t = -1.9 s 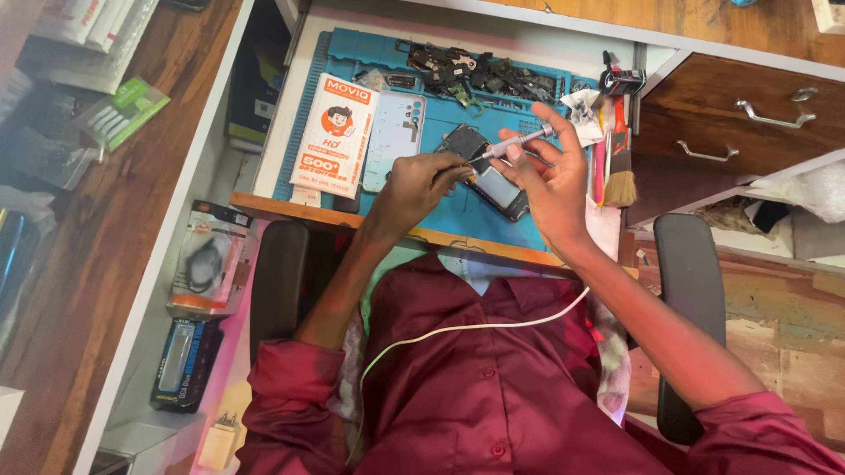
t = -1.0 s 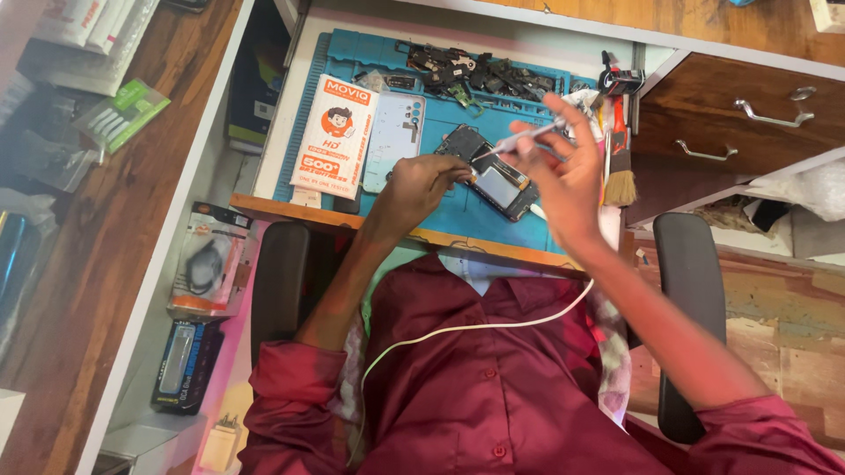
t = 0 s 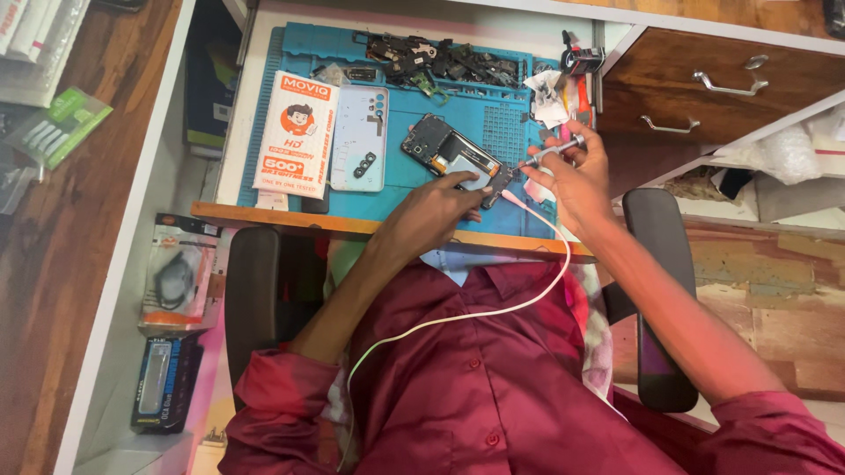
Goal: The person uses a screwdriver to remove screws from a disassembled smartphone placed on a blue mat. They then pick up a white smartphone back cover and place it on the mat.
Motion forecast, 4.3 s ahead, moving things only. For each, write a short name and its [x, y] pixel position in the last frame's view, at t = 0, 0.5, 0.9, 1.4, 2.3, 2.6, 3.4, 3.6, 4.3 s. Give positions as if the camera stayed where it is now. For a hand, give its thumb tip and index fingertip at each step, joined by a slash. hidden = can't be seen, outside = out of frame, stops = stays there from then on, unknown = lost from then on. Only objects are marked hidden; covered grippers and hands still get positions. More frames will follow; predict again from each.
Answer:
silver precision screwdriver: [547, 154] [548, 154] [550, 154] [548, 146] [526, 147] [527, 151] [532, 145] stops
right hand: [544, 154]/[567, 124] [543, 156]/[569, 123] [545, 156]/[571, 124] [536, 157]/[567, 106] [521, 159]/[523, 120] [525, 159]/[526, 140] [531, 150]/[531, 109] [525, 152]/[539, 108] [533, 151]/[532, 105]

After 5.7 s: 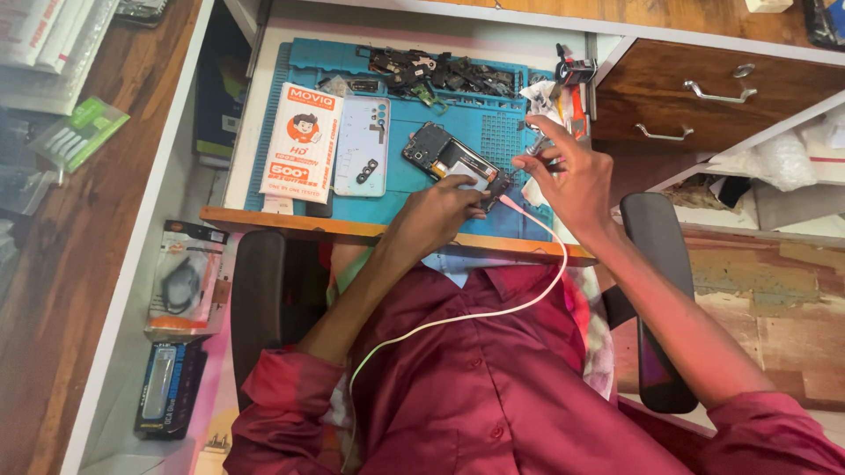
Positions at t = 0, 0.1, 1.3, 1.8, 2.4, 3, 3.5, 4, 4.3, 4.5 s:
left hand: [479, 212]/[482, 199] [482, 212]/[486, 197] [474, 187]/[475, 183] stops
right hand: [520, 158]/[532, 117] [532, 159]/[534, 114] [511, 169]/[547, 116] [507, 172]/[542, 117] [515, 169]/[549, 115] [513, 167]/[546, 115] [511, 168]/[542, 115] [510, 167]/[542, 116] [509, 168]/[541, 115] [521, 162]/[557, 109]

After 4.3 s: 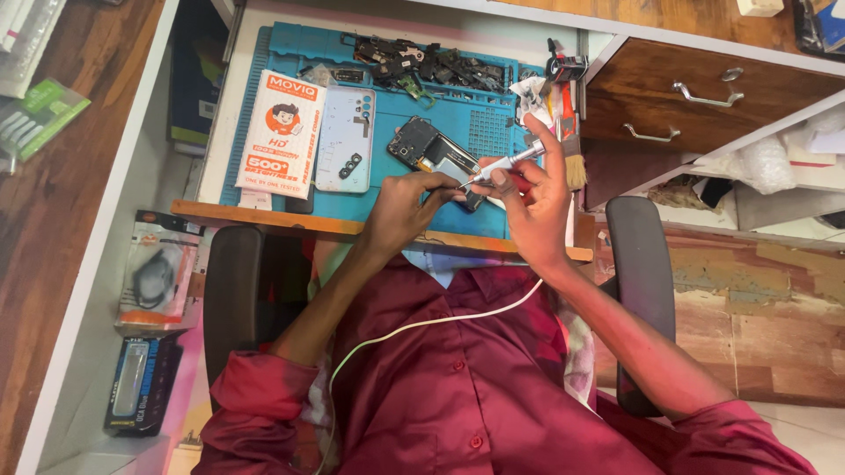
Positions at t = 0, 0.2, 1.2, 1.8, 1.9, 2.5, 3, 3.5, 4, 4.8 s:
silver precision screwdriver: [504, 164] [514, 159] [500, 164] [525, 165] stops
left hand: [459, 192]/[458, 184] [457, 191]/[455, 183] [453, 192]/[457, 184] [457, 203]/[459, 198] [457, 203]/[461, 202] stops
right hand: [494, 172]/[529, 118] [506, 166]/[545, 113] [495, 169]/[520, 122] [515, 172]/[544, 133] [517, 174]/[546, 137] [521, 173]/[550, 142] [518, 175]/[548, 142] [519, 177]/[550, 137] [519, 177]/[550, 136] [516, 178]/[548, 129]

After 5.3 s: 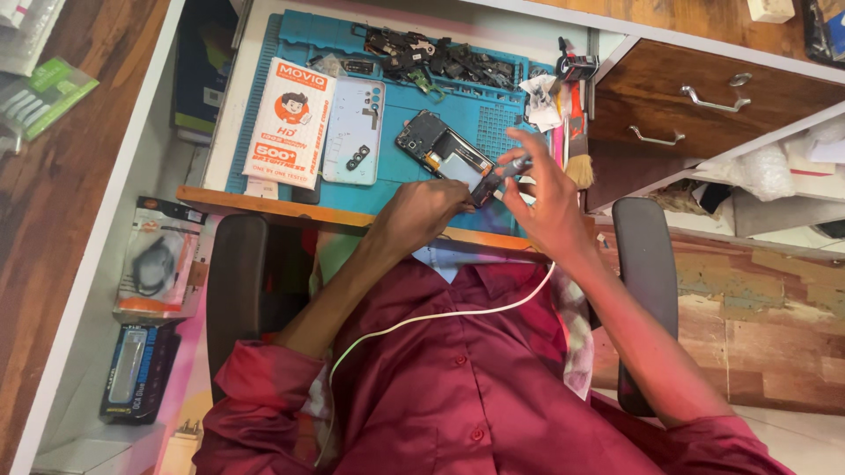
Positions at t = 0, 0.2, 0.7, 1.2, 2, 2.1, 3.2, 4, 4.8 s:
silver precision screwdriver: [510, 172] [502, 175] [507, 169] [512, 169] [512, 166] [513, 167] [516, 164] [512, 168] [527, 164]
right hand: [509, 182]/[512, 130] [503, 185]/[493, 142] [524, 181]/[497, 141] [498, 174]/[505, 132] [519, 176]/[505, 132] [503, 175]/[503, 132] [499, 180]/[524, 126] [499, 180]/[531, 124] [513, 167]/[545, 122]

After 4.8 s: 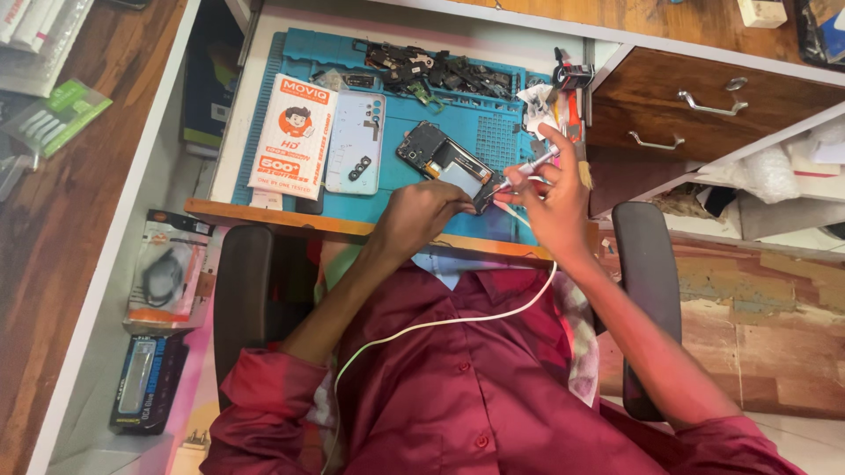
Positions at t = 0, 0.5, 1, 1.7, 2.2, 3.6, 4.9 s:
silver precision screwdriver: [526, 169] [526, 171] [526, 170] [523, 170] [511, 173] [501, 180] [495, 180]
left hand: [467, 206]/[468, 200] [464, 208]/[465, 208] [466, 209]/[467, 209] [462, 219]/[468, 216] [463, 224]/[468, 218] [469, 220]/[471, 212] [463, 191]/[462, 183]
right hand: [512, 172]/[543, 127] [512, 173]/[539, 130] [512, 171]/[541, 129] [511, 172]/[538, 129] [514, 177]/[516, 136] [510, 190]/[491, 152] [505, 190]/[488, 160]

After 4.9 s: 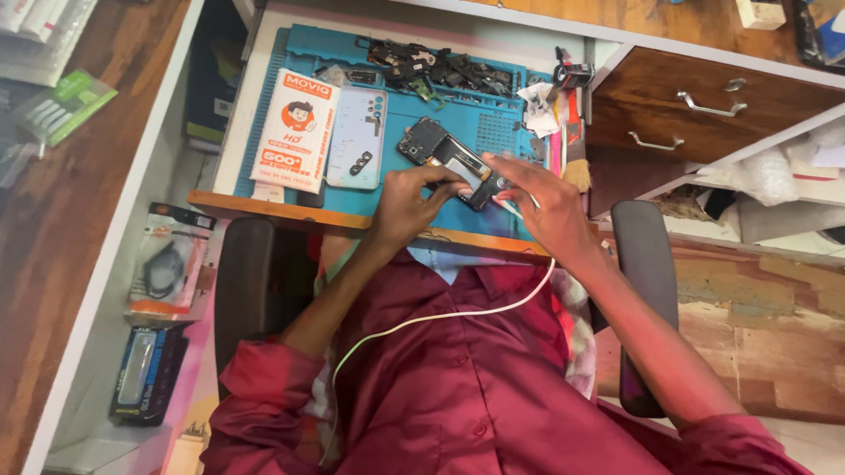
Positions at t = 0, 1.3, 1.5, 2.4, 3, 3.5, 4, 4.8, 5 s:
silver precision screwdriver: [499, 177] [513, 169] [515, 167] [514, 168] [521, 175] stops
left hand: [467, 188]/[465, 180] [469, 195]/[469, 189] [469, 196]/[469, 189] [462, 193]/[466, 183] [468, 197]/[471, 194] [471, 213]/[472, 204] stops
right hand: [509, 187]/[492, 157] [500, 177]/[538, 120] [502, 177]/[539, 120] [502, 177]/[537, 118] [509, 184]/[533, 140] stops

